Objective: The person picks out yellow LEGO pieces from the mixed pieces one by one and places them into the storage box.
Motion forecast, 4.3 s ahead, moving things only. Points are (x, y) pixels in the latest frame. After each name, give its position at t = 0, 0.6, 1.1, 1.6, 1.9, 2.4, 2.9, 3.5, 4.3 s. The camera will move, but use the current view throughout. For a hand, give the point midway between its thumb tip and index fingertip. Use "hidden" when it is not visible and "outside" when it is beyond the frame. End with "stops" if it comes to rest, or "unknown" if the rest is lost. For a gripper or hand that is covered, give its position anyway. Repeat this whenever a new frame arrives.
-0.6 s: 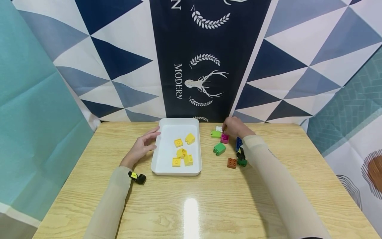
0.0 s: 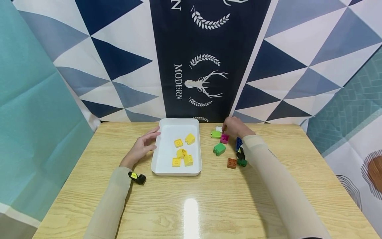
small yellow LEGO brick: (226, 129) hidden hidden (214, 125) (207, 123) (198, 123) (191, 124) (188, 131) hidden
right hand: (229, 133) (230, 129) (229, 126) (220, 125) (213, 125) (204, 125) (196, 127) (193, 136) (195, 146)

